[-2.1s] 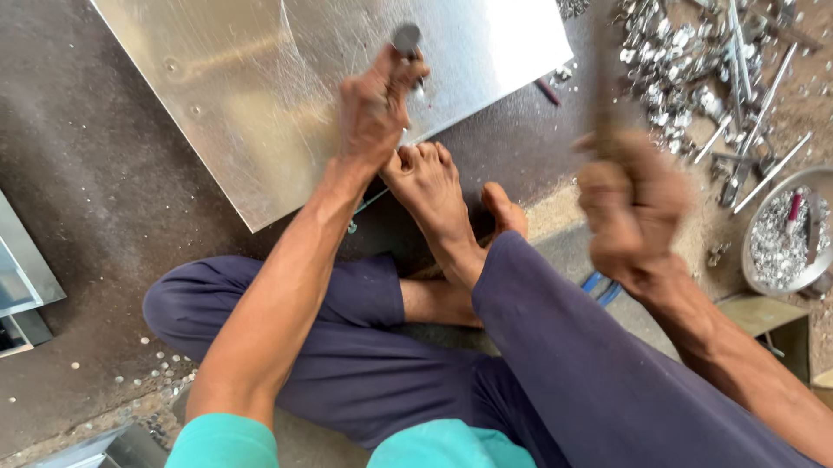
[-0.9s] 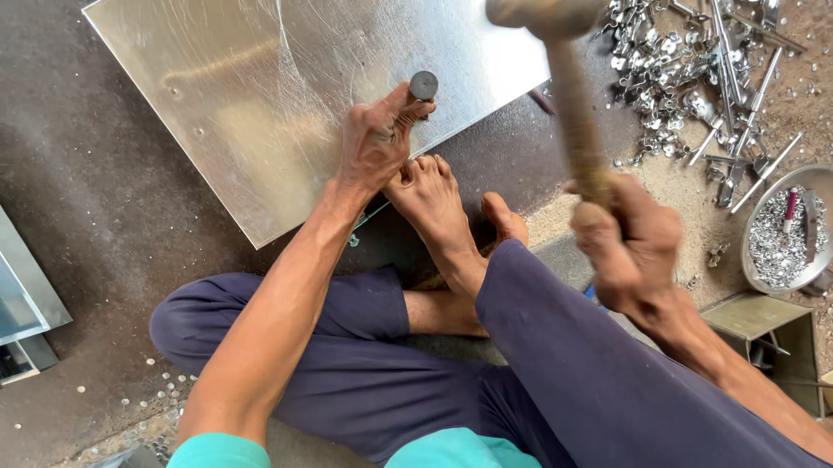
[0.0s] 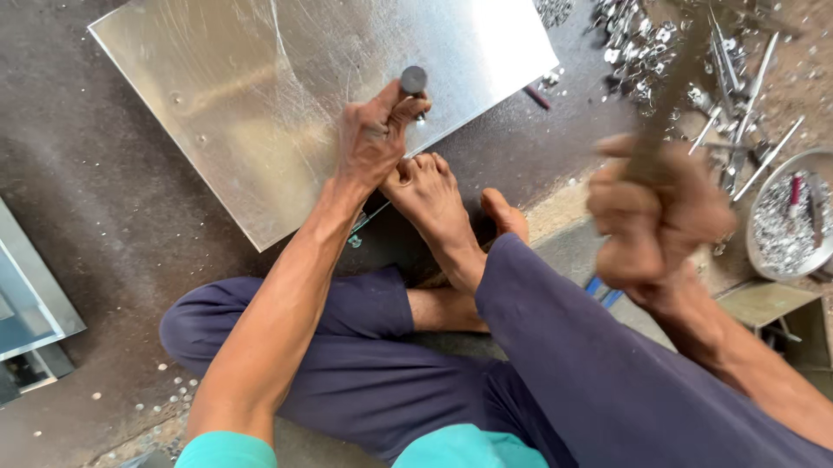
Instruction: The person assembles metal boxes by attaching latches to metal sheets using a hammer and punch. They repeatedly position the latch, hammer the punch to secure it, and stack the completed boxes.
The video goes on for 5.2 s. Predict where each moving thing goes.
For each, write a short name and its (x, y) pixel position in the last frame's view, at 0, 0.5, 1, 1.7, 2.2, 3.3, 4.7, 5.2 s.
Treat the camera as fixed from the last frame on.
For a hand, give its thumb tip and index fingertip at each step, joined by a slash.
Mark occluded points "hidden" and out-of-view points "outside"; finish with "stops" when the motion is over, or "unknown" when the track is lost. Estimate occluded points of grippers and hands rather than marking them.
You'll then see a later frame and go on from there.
shiny sheet-metal box lid: (319, 85) (305, 85) (295, 113) (295, 113) (295, 113) (295, 113) (309, 97) (314, 114)
wooden-handled hammer: (670, 91) (568, 16) (446, 121) (451, 74) (629, 39) (459, 62) hidden (578, 210)
steel punch: (415, 91) (162, 187) (203, 143) (310, 90) (313, 85) (331, 76) (390, 293) (390, 293)
left hand: (420, 105)/(416, 94) (166, 162)/(177, 153) (207, 147)/(217, 132) (321, 97)/(316, 85) (324, 92)/(320, 83) (339, 77)/(337, 62) (272, 232)/(303, 226) (372, 295)/(362, 264)
right hand: (610, 187)/(597, 152) (542, 64)/(562, 68) (472, 176)/(475, 155) (475, 159)/(472, 162) (489, 159)/(483, 161) (489, 142)/(499, 161) (488, 134)/(478, 129) (597, 34)/(600, 13)

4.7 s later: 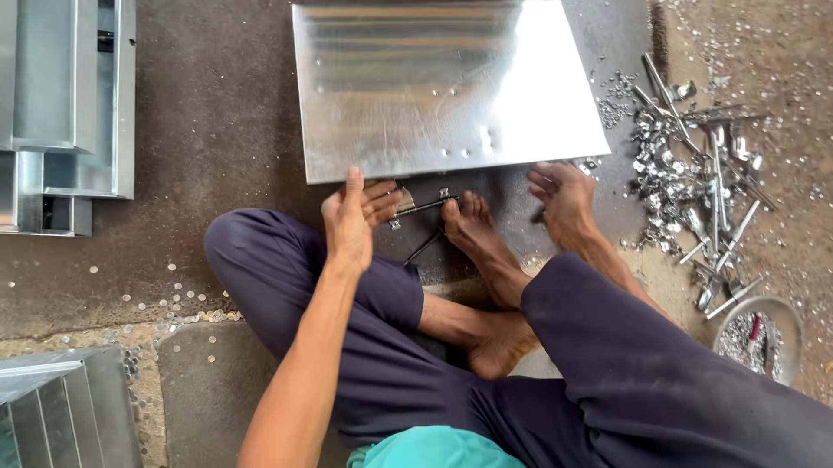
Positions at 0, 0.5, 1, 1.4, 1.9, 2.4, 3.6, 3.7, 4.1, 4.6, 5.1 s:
shiny sheet-metal box lid: (442, 85) (435, 95) (435, 95) (435, 95) (435, 95) (435, 95) (435, 95) (435, 95) (435, 95) (435, 95) outside
small metal latch bracket: (394, 224) (394, 224) (394, 224) (410, 207) (435, 181) (441, 179) (454, 198) (453, 177) (447, 161) (438, 145) hidden
left hand: (362, 173)/(377, 186) (412, 263)/(416, 232) (399, 249)/(399, 220) (386, 244)/(389, 224) (434, 200)/(433, 190) (448, 206)/(444, 182) (445, 206)/(446, 188) (438, 180)/(441, 168) (437, 158)/(433, 157) (412, 189)/(412, 185) (543, 204)/(545, 213)
right hand: (545, 171)/(537, 167) (630, 140)/(636, 128) (617, 105)/(615, 104) (627, 94)/(621, 95) (494, 180)/(494, 179) (459, 199)/(460, 188) (463, 187)/(462, 179) (467, 175)/(470, 166) (468, 156)/(465, 149) (463, 167)/(452, 133) (584, 100)/(616, 100)

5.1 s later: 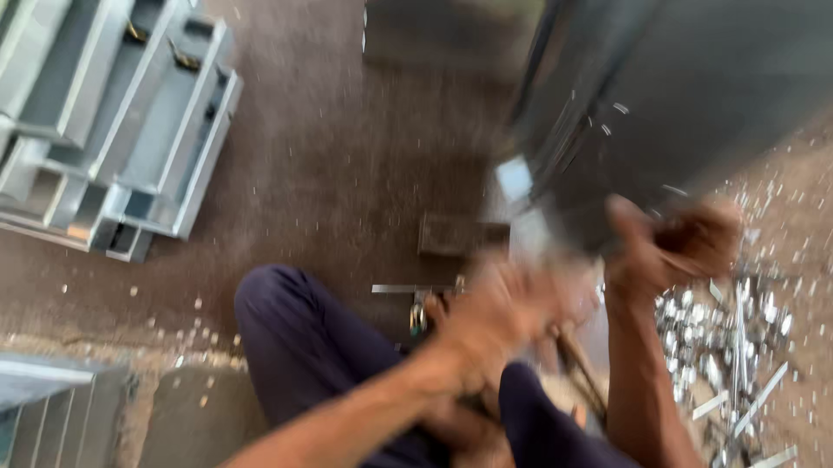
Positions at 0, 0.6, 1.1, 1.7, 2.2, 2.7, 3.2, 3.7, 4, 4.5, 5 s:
shiny sheet-metal box lid: (651, 104) (472, 170) (474, 165) (468, 124) (444, 164) (458, 167) (445, 171) (450, 174) (451, 169) (447, 166) (493, 160)
wooden-handled hammer: (579, 364) (579, 364) (579, 364) (579, 364) (579, 364) (579, 364) (577, 292) (514, 219) (552, 216) (514, 249) (599, 168)
rectangular steel anvil block: (462, 235) hidden hidden (488, 210) (487, 222) (486, 233) (485, 243) stops
left hand: (558, 285)/(560, 294) (421, 247)/(421, 246) (476, 218)/(491, 223) (461, 146)/(470, 158) (455, 238)/(447, 242) (455, 231)/(453, 229) (452, 228)/(445, 214) (452, 227)/(447, 218) (450, 227)/(443, 215) (453, 226)/(449, 220) (488, 213)/(484, 218)
right hand: (613, 205)/(642, 212) (530, 232)/(516, 242) (536, 242)/(512, 249) (471, 189)/(498, 190) (551, 225)/(556, 228) (559, 248)/(562, 256) (604, 371)/(603, 371) (547, 289)/(547, 312) (569, 310)/(565, 328) (485, 296)/(485, 291) (551, 221)/(579, 217)

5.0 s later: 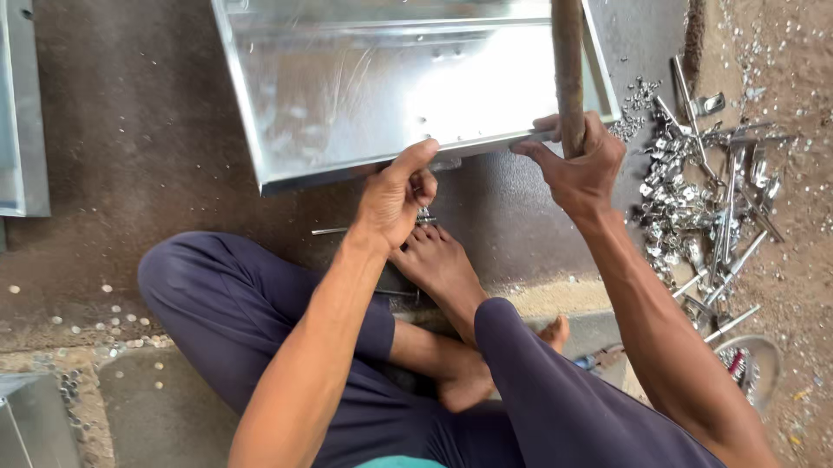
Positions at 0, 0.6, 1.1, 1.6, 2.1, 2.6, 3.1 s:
shiny sheet-metal box lid: (416, 72) (445, 89) (448, 100) (464, 100) (494, 69) stops
wooden-handled hammer: (568, 72) (526, 182) (691, 276) (538, 210) (584, 265) stops
small metal latch bracket: (589, 186) (589, 186) (589, 186) (589, 186) (609, 188) (557, 188) (504, 189)
left hand: (425, 142)/(421, 146) (417, 158)/(401, 132) (416, 158)/(398, 131) (415, 154)/(394, 139) (597, 195)/(605, 179) (509, 137)/(508, 131) (509, 197)/(506, 190)
right hand: (505, 140)/(539, 128) (521, 240)/(518, 232) (406, 253)/(391, 237) (540, 243)/(542, 261) (627, 189)/(630, 180) (617, 153)/(621, 155) (614, 126)/(617, 135)

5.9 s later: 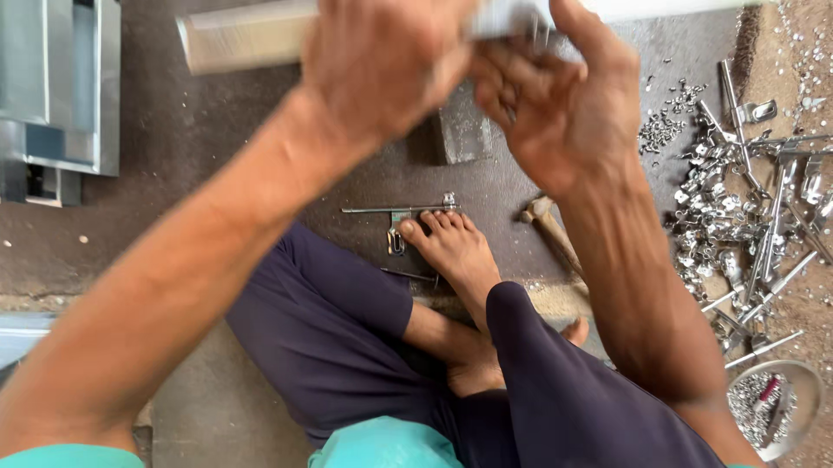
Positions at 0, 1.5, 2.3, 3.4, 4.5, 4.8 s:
shiny sheet-metal box lid: (429, 20) (468, 115) (473, 125) (480, 116) (507, 47) (502, 82)
wooden-handled hammer: (557, 241) (557, 241) (551, 226) (742, 305) (607, 251) (601, 248)
rectangular steel anvil block: (462, 127) hidden hidden hidden (481, 186) (476, 186)
left hand: (451, 55)/(466, 26) (455, 199)/(449, 182) (446, 200)/(440, 182) (440, 202)/(434, 178) (443, 91)/(442, 96) (458, 189)/(469, 188)
right hand: (563, 18)/(504, 35) (551, 178)/(577, 169) (571, 293)/(569, 275) (536, 257)/(543, 271) (461, 186)/(465, 146) (502, 185)/(511, 148)

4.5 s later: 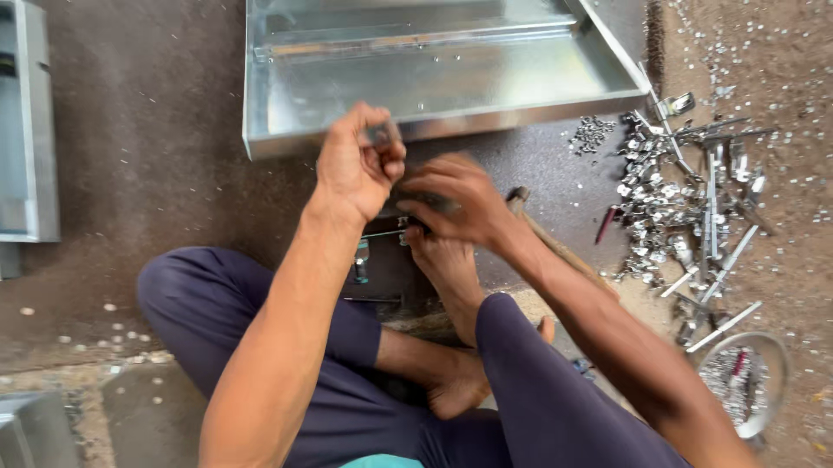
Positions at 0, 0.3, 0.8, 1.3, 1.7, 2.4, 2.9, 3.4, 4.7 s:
shiny sheet-metal box lid: (436, 65) (441, 97) (453, 99) (447, 111) (435, 112) (451, 66) (362, 191) (435, 130) (414, 130)
wooden-handled hammer: (557, 247) (556, 244) (556, 241) (517, 189) (594, 231) (556, 225) (565, 244) (573, 263) (573, 263)
latch bolt rod with hasp: (364, 244) (364, 244) (364, 244) (364, 244) (364, 244) (364, 244) hidden hidden (269, 180)
rectangular steel anvil block: (423, 199) (416, 199) (403, 200) (403, 200) (403, 200) (403, 200) hidden hidden hidden
left hand: (381, 112)/(382, 117) (409, 204)/(420, 201) (352, 140)/(333, 160) (354, 163)/(331, 157) (350, 161)/(329, 156) (422, 186)/(404, 163) (244, 147)/(278, 156) (403, 236)/(397, 209) (296, 185)/(284, 174)
right hand: (412, 200)/(411, 161) (454, 194)/(458, 158) (574, 282)/(587, 273) (459, 243)/(465, 230) (416, 226)/(422, 217) (574, 262)/(579, 261) (579, 245)/(518, 240) (633, 150)/(584, 167) (628, 278)/(631, 274)

